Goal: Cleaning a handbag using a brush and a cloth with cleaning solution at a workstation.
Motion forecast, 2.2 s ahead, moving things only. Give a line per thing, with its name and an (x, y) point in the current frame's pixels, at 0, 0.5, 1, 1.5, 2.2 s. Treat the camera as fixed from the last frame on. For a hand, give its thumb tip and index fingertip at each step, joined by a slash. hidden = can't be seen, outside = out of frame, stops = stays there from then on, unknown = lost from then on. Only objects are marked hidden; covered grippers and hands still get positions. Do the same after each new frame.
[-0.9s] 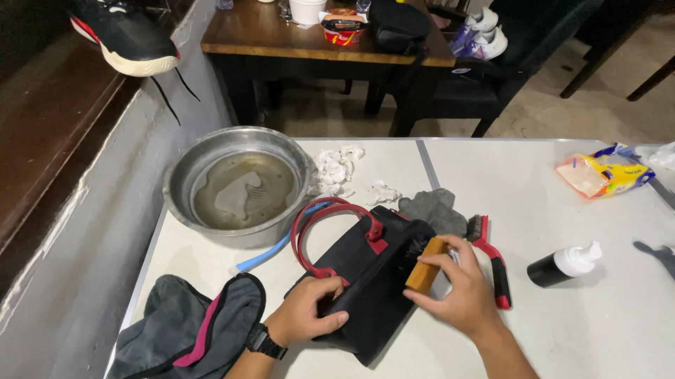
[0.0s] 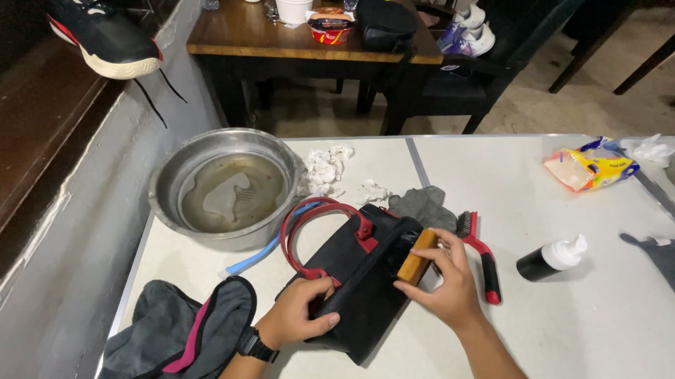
wooden cleaning brush: (415, 257) (416, 252) (416, 253) (421, 248) (400, 278)
right hand: (398, 284)/(413, 253) (401, 278)/(415, 248) (402, 278)/(416, 248) (405, 270)/(423, 243) (387, 305)/(400, 265)

